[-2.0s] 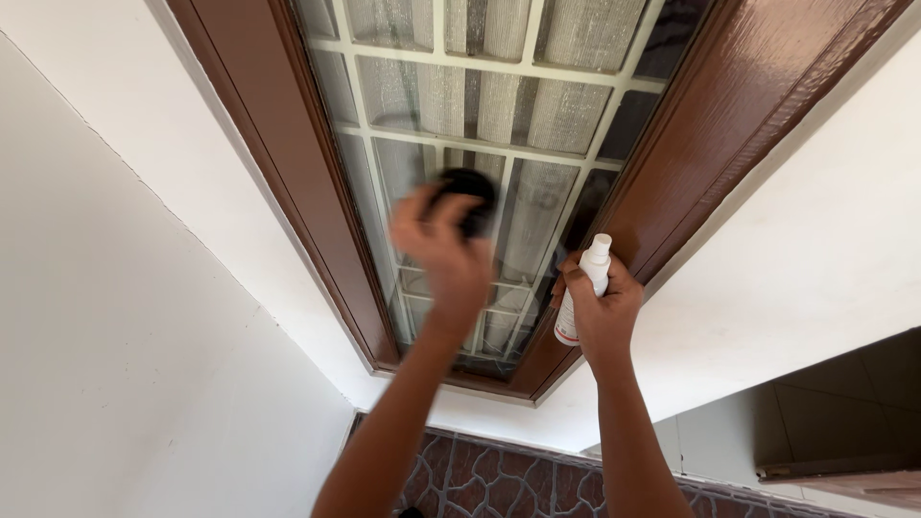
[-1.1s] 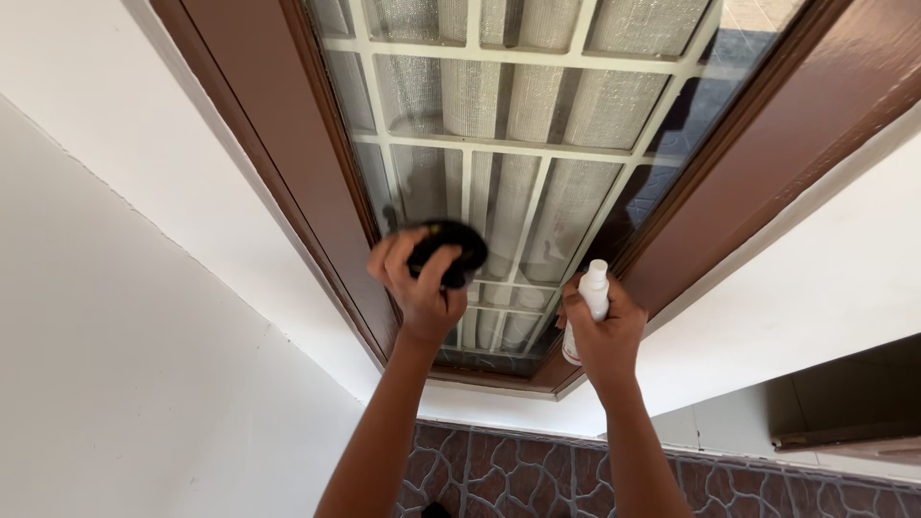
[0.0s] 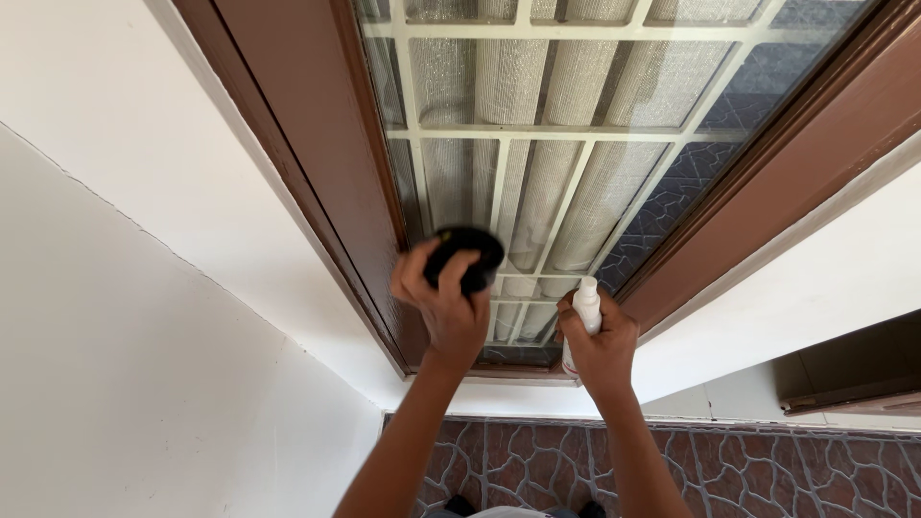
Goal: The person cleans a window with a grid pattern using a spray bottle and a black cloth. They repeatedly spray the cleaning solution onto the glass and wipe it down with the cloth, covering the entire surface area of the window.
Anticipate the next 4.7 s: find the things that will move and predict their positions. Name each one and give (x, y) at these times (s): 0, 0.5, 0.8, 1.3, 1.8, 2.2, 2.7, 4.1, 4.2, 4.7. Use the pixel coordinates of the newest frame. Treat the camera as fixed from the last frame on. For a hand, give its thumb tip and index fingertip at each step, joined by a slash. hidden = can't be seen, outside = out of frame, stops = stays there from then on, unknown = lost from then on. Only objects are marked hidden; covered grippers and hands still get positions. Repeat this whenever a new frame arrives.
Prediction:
black cloth: (466, 258) (481, 253) (474, 301) (464, 298) (439, 219) (452, 303) (461, 269) (437, 226) (463, 232) (595, 259)
white spray bottle: (581, 324) (579, 319) (578, 323) (578, 329) (585, 333) (592, 335) (597, 336) (649, 328) (659, 327) (678, 334)
left hand: (484, 263)/(473, 258) (501, 258)/(491, 259) (484, 300)/(481, 301) (473, 301)/(468, 297) (456, 232)/(444, 219) (462, 302)/(455, 306) (476, 272)/(465, 273) (448, 255)/(428, 228) (477, 259)/(460, 234) (603, 272)/(597, 257)
right hand: (566, 307)/(561, 307) (563, 301)/(557, 301) (565, 307)/(558, 304) (562, 311)/(558, 311) (568, 314)/(565, 314) (574, 319)/(570, 318) (579, 319)/(575, 318) (629, 308)/(627, 311) (638, 308)/(636, 312) (656, 316)/(654, 319)

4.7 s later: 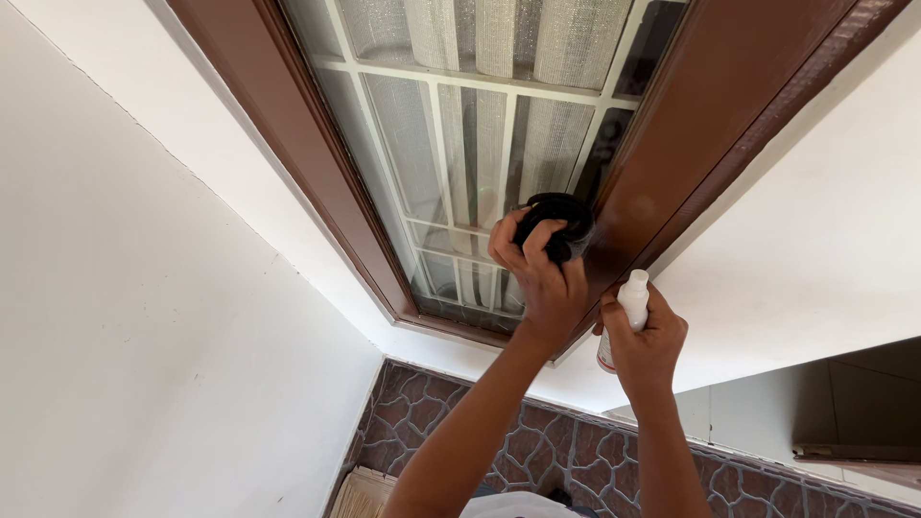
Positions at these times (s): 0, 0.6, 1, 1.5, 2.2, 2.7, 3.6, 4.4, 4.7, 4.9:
black cloth: (555, 224) (403, 194) (463, 193) (552, 214) (446, 182) (580, 218) (437, 184) (414, 145) (403, 49) (415, 103)
white spray bottle: (625, 319) (623, 310) (616, 310) (617, 302) (615, 301) (622, 305) (581, 289) (483, 255) (447, 235) (450, 238)
left hand: (563, 240)/(555, 221) (414, 217)/(402, 191) (468, 219)/(459, 190) (552, 234)/(556, 214) (453, 206)/(437, 178) (590, 235)/(584, 215) (440, 216)/(438, 186) (428, 175)/(421, 154) (422, 94)/(409, 58) (433, 127)/(426, 111)
right hand: (609, 298)/(607, 301) (607, 290)/(604, 291) (604, 291)/(598, 290) (604, 282)/(600, 279) (603, 283)/(599, 279) (613, 290)/(611, 285) (569, 270)/(564, 263) (471, 235)/(467, 234) (434, 213)/(430, 215) (438, 216)/(435, 218)

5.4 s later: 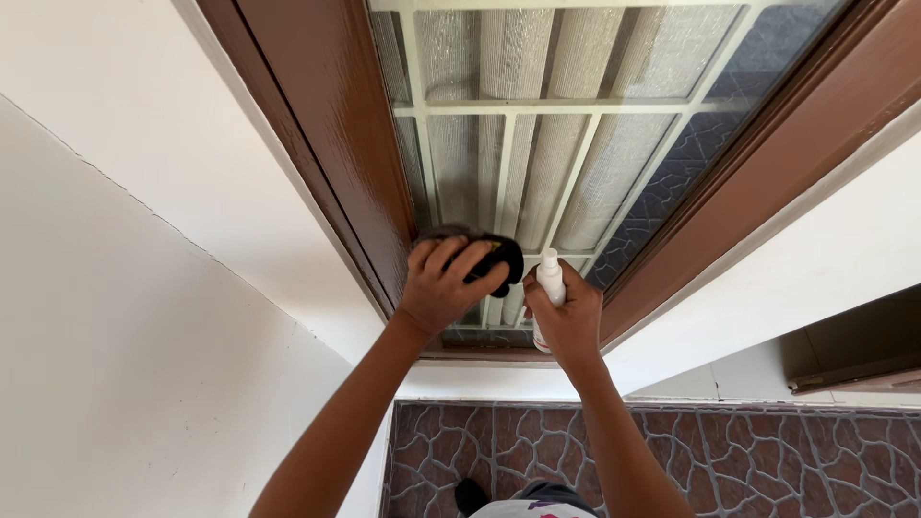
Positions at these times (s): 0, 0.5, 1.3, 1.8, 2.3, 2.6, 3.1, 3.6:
black cloth: (489, 260) (492, 282) (525, 238) (544, 284) (609, 169) (584, 281) (668, 214) (602, 280)
white spray bottle: (548, 298) (557, 303) (638, 325) (674, 329) (695, 319) stops
left hand: (497, 270)/(505, 270) (496, 290)/(504, 290) (530, 251)/(537, 244) (555, 287)/(553, 282) (624, 176)/(620, 162) (593, 292)/(595, 283) (683, 231)/(685, 215) (621, 280)/(617, 279)
right hand: (530, 279)/(527, 282) (540, 287)/(537, 289) (618, 307)/(612, 309) (652, 314)/(649, 314) (672, 302)/(671, 308) (678, 308)/(673, 308) (673, 304)/(670, 308) (669, 306)/(666, 309)

